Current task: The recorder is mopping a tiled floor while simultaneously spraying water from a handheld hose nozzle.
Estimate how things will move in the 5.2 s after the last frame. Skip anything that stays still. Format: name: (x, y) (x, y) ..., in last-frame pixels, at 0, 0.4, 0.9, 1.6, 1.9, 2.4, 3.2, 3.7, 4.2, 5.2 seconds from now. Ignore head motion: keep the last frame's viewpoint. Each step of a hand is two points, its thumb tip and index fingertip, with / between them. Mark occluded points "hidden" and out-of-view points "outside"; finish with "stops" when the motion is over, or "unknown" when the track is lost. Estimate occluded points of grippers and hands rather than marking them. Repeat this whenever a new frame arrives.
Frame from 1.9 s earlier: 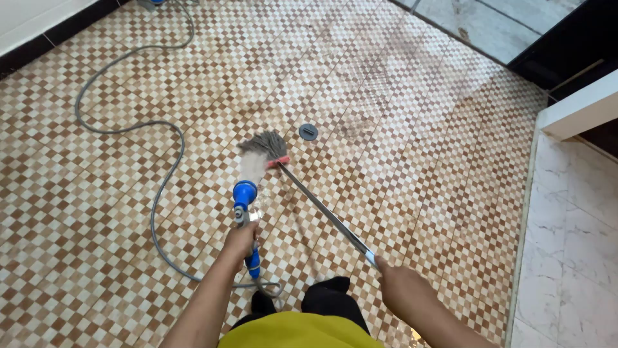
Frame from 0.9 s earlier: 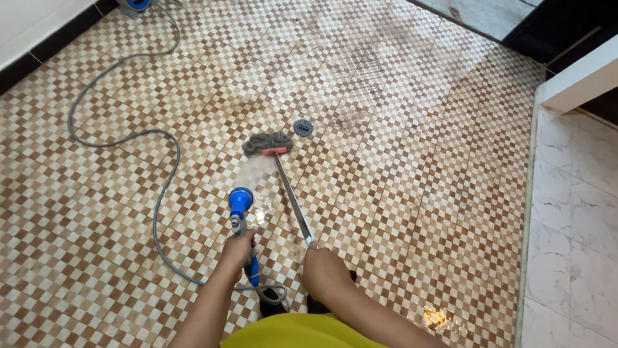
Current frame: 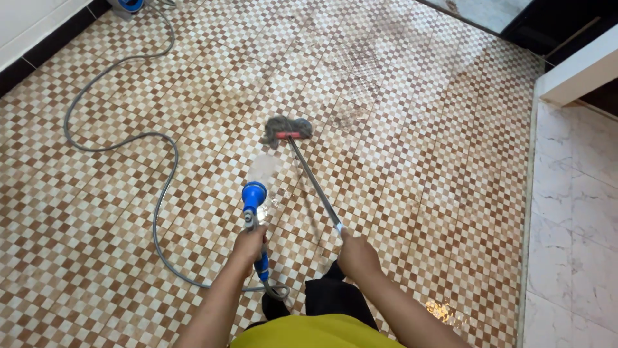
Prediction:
grey string mop with metal handle: (307, 169) (334, 197) (337, 178) (323, 197) (326, 215) (334, 257) (310, 261) (334, 186) (363, 135) (398, 91)
blue spray nozzle on grey hose: (251, 217) (250, 217) (262, 208) (281, 200) (294, 221) (307, 260) (262, 322) (291, 243) (317, 171) (361, 63)
left hand: (265, 226)/(266, 238) (266, 225)/(266, 237) (275, 218)/(274, 228) (292, 212)/(288, 223) (303, 235)/(300, 243) (316, 283)/(314, 286) outside (300, 262)/(296, 266) (327, 183)/(323, 190) (370, 75)/(367, 81)
right hand: (350, 253)/(346, 232) (401, 284)/(403, 266) (398, 262)/(399, 280) (279, 253)/(289, 231) (284, 285)/(292, 258) (302, 327)/(334, 283) (279, 343)/(298, 327) (323, 251)/(336, 243) (353, 195)/(358, 188) (409, 149)/(408, 153)

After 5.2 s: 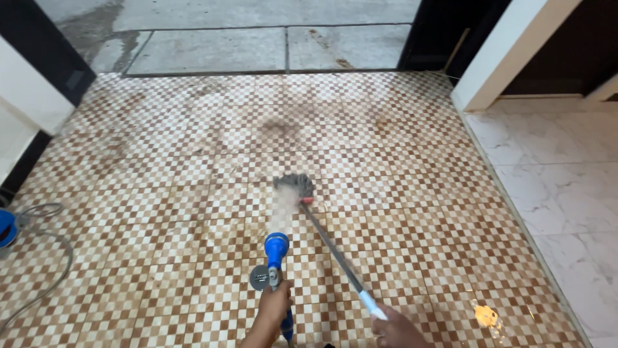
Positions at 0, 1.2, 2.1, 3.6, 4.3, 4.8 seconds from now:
grey string mop with metal handle: (328, 242) (325, 273) (332, 322) (341, 208) (321, 141) (311, 131)
blue spray nozzle on grey hose: (274, 271) (316, 262) (286, 321) (295, 246) (281, 173) (245, 161)
left hand: (290, 281)/(290, 287) (327, 273)/(326, 277) (300, 347)/outside (309, 261)/(308, 260) (292, 181)/(292, 185) (260, 161)/(259, 166)
right hand: (374, 318)/(375, 312) outside outside (366, 255)/(366, 248) (340, 179)/(341, 170) (365, 165)/(353, 157)

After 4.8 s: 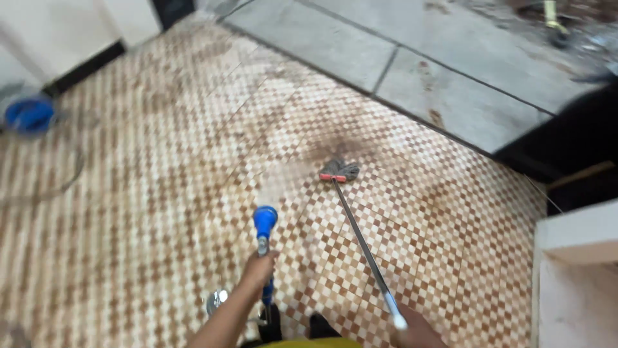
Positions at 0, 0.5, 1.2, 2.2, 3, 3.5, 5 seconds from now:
grey string mop with metal handle: (358, 235) (343, 238) (308, 245) (319, 308) outside outside hidden
blue spray nozzle on grey hose: (263, 242) (244, 260) (250, 313) outside outside outside hidden
left hand: (277, 253)/(274, 255) (262, 263)/(264, 270) (270, 310)/(277, 317) outside outside outside unknown

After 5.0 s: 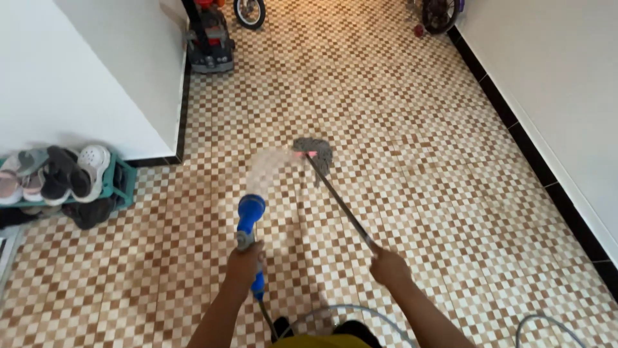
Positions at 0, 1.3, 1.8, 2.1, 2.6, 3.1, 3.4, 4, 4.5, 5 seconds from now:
grey string mop with metal handle: (337, 198) (346, 125) (353, 106) (379, 131) (340, 116) (331, 124) (349, 106) (356, 127) (356, 134) (362, 140)
blue spray nozzle on grey hose: (245, 234) (291, 146) (294, 145) (302, 144) (300, 146) (279, 145) (286, 161) (314, 175) (322, 165) (328, 169)
left hand: (261, 243)/(260, 254) (303, 152)/(303, 160) (308, 151)/(306, 159) (312, 151)/(310, 159) (310, 155)/(308, 163) (290, 157)/(291, 160) (299, 166)/(298, 175) (321, 183)/(323, 191) (332, 172)/(335, 180) (335, 173)/(329, 178)
right hand: (370, 260)/(370, 242) (360, 173)/(360, 161) (394, 152)/(395, 147) (445, 165)/(468, 153) (315, 169)/(312, 161) (280, 159)/(282, 155) (310, 107)/(320, 115) (340, 173)/(344, 172) (333, 185)/(339, 186) (327, 193)/(327, 190)

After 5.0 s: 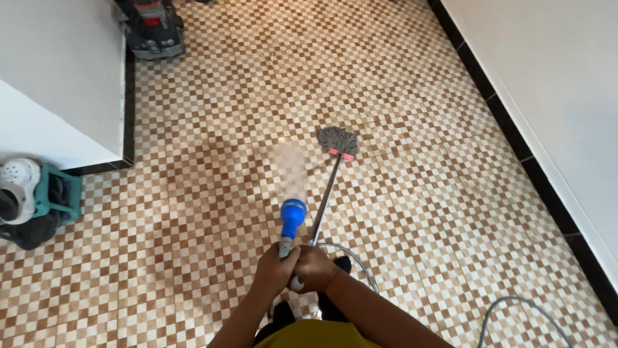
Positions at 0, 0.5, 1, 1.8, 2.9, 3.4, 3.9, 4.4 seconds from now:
grey string mop with metal handle: (326, 196) (349, 166) (354, 156) (389, 129) (388, 121) (376, 165) (417, 129) (395, 159)
blue spray nozzle on grey hose: (287, 240) (282, 250) (277, 216) (279, 204) (313, 185) (331, 172) (315, 183) (321, 177)
left hand: (297, 248)/(290, 248) (291, 258)/(288, 264) (289, 221)/(288, 235) (289, 210)/(288, 221) (323, 192)/(320, 205) (343, 180)/(338, 198) (328, 190)/(325, 206) (333, 184)/(331, 200)
right hand: (289, 277)/(288, 274) (327, 223)/(331, 224) (323, 231)/(331, 232) (377, 191)/(384, 190) (380, 185)/(386, 186) (351, 231)/(358, 232) (384, 191)/(395, 194) (408, 246)/(406, 211)

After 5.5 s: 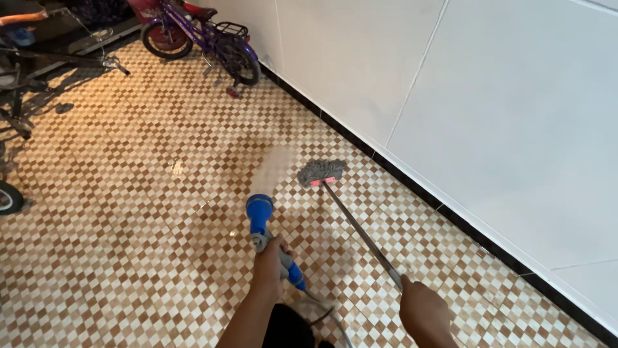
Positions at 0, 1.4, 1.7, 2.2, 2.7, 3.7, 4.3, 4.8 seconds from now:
grey string mop with metal handle: (354, 222) (331, 87) (310, 68) (314, 70) (316, 75) (318, 66) (316, 68) (316, 62)
blue spray nozzle on grey hose: (261, 237) (262, 107) (261, 84) (255, 82) (256, 79) (240, 82) (242, 87) (252, 91)
left hand: (280, 237)/(282, 246) (275, 106)/(275, 112) (271, 86)/(276, 94) (267, 84)/(270, 89) (268, 81)/(270, 85) (253, 81)/(255, 85) (255, 88)/(258, 94) (263, 92)/(266, 98)
right hand: (409, 291)/(408, 280) (379, 108)/(371, 100) (350, 90)/(347, 90) (352, 87)/(349, 87) (355, 94)/(350, 92) (357, 79)/(355, 82) (357, 81)/(355, 85) (345, 73)/(349, 70)

